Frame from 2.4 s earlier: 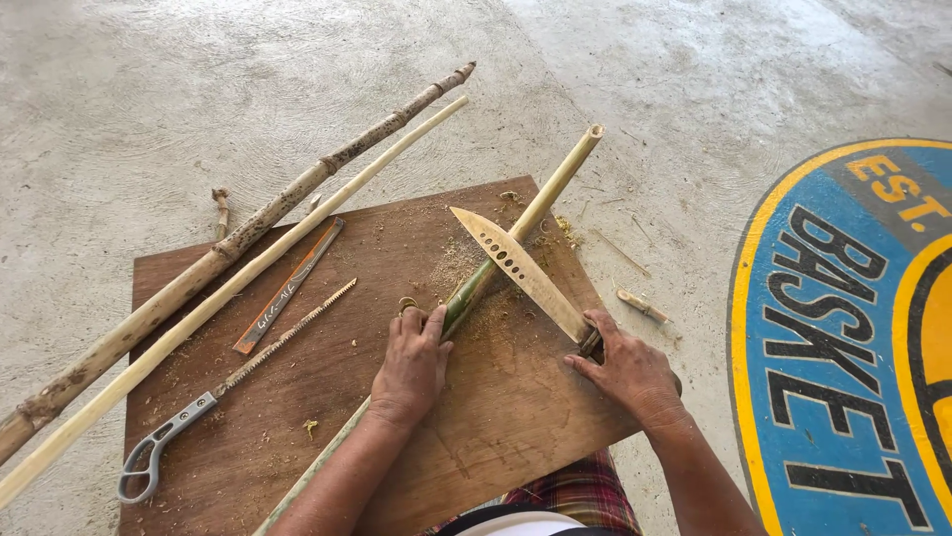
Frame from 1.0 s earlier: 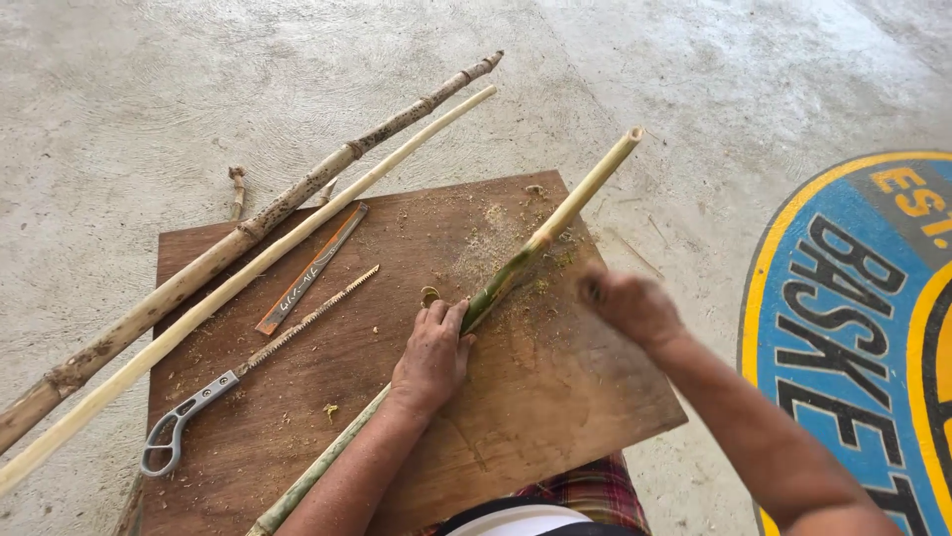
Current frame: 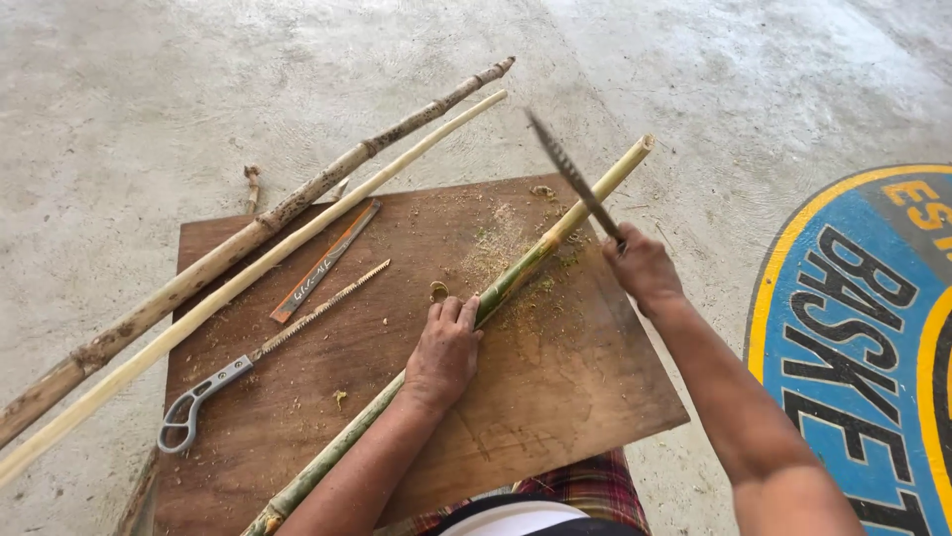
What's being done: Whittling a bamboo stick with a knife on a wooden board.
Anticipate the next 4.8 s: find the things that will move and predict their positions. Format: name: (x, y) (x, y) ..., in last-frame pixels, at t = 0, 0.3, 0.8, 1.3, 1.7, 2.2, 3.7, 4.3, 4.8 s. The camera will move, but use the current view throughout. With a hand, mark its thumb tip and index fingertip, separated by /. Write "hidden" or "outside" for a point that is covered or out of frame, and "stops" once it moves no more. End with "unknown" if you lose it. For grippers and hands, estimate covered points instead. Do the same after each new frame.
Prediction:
large knife with perforated blade: (577, 182) (535, 222) (554, 214) (569, 187) (563, 193) (580, 185) (588, 169) (542, 194) (518, 211)
green partly shaved bamboo stick: (478, 313) (477, 315) (474, 319) (466, 309) (451, 308) (464, 314) (460, 319) stops
left hand: (479, 337)/(473, 297) (479, 337)/(472, 297) (474, 338)/(469, 300) (468, 320)/(460, 290) (469, 319)/(440, 293) (483, 328)/(457, 307) (487, 319)/(454, 308) stops
right hand: (605, 249)/(605, 252) (589, 265)/(592, 262) (598, 266)/(597, 266) (602, 249)/(607, 256) (600, 243)/(618, 229) (623, 228)/(633, 232) (610, 215)/(618, 229) (591, 240)/(599, 246) (577, 246)/(590, 253)

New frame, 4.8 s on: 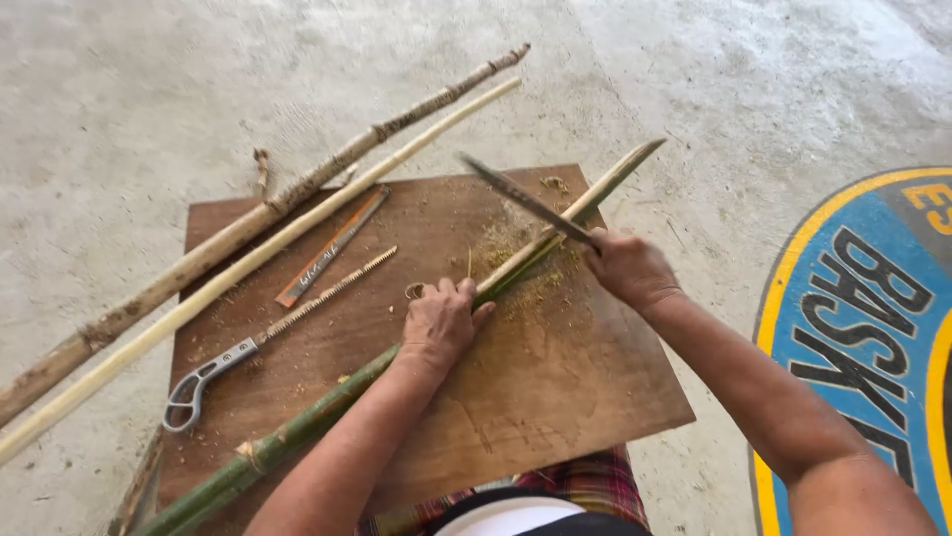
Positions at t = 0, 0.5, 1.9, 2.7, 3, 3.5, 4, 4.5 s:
large knife with perforated blade: (533, 205) (519, 219) (519, 205) (604, 165) (516, 211) (527, 208) (606, 160) (593, 158)
left hand: (494, 310)/(464, 298) (493, 307)/(462, 298) (494, 304)/(459, 302) (499, 306)/(463, 302) (498, 312)/(461, 305) (493, 299)/(461, 301) (493, 294)/(460, 297) (491, 290)/(461, 300)
right hand: (590, 242)/(603, 251) (577, 255)/(593, 267) (580, 249)/(591, 261) (624, 209)/(632, 221) (579, 249)/(589, 254) (584, 245)/(592, 250) (627, 213)/(636, 219) (618, 209)/(624, 224)

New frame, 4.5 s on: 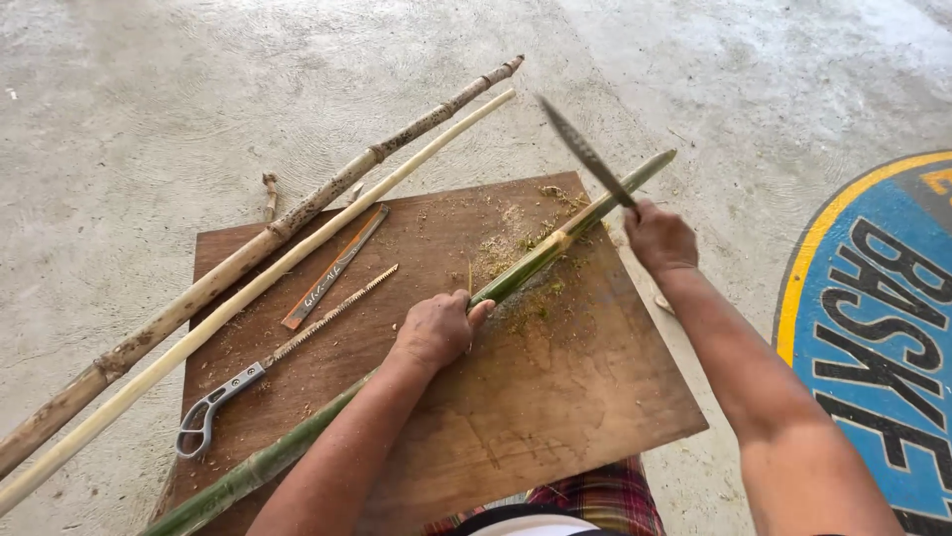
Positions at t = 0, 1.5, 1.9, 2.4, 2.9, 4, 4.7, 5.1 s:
large knife with perforated blade: (591, 159) (541, 188) (597, 150) (511, 217) (549, 187) (595, 159) (560, 171) (612, 145)
right hand: (619, 210)/(627, 225) (586, 242)/(598, 246) (624, 208)/(632, 221) (574, 248)/(584, 249) (592, 237)/(604, 248) (630, 198)/(638, 212) (601, 216)/(608, 230) (635, 196)/(641, 203)

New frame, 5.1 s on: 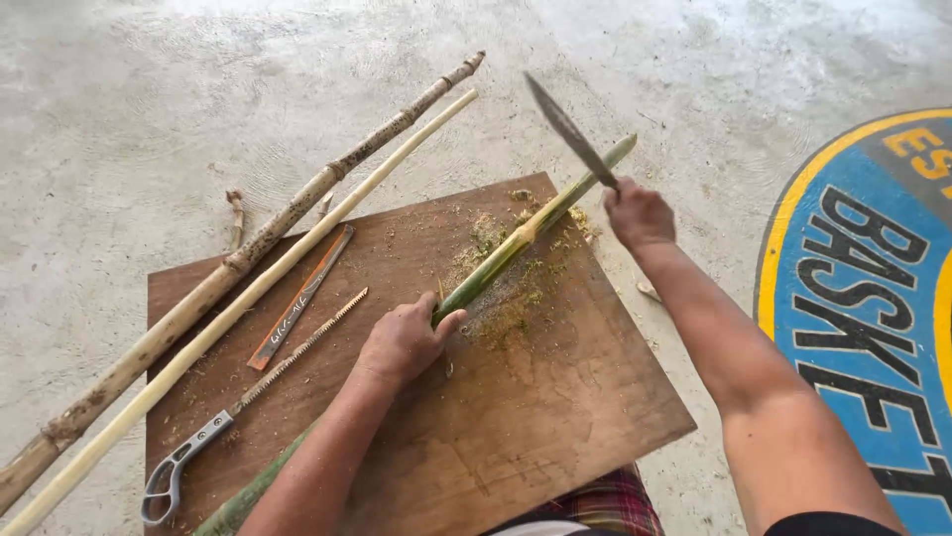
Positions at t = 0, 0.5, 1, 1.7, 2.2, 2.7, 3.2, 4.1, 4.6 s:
large knife with perforated blade: (576, 140) (488, 195) (490, 203) (486, 210) (469, 215) (493, 195) (521, 169) (592, 150) (530, 173)
right hand: (602, 192)/(609, 197) (548, 229)/(561, 242) (552, 233)/(562, 240) (551, 240)/(561, 248) (539, 246)/(549, 253) (551, 230)/(564, 238) (564, 223)/(572, 224) (615, 206)/(626, 210) (572, 224)/(580, 224)

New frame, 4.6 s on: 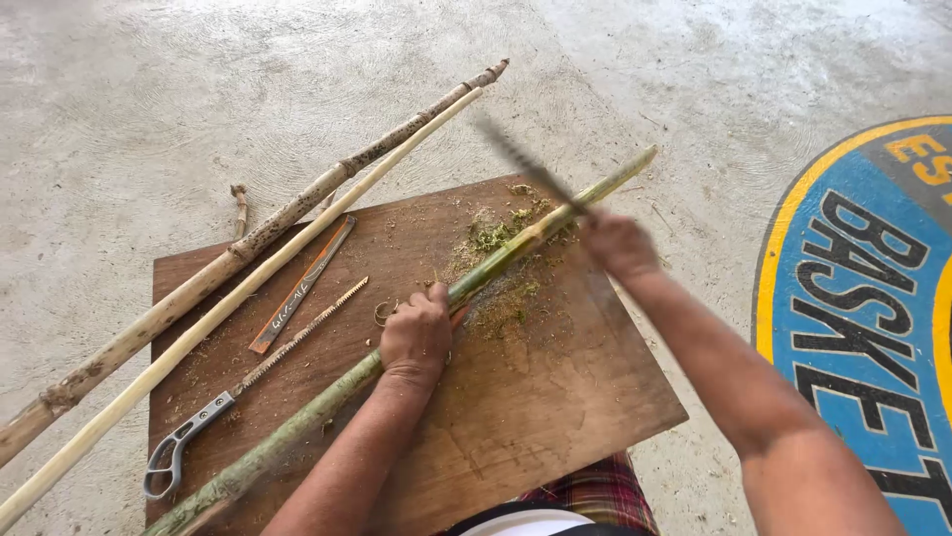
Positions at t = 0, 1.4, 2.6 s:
large knife with perforated blade: (537, 171) (583, 163) (618, 155)
right hand: (577, 221)/(585, 222) (614, 212)/(618, 219) (648, 209)/(659, 213)

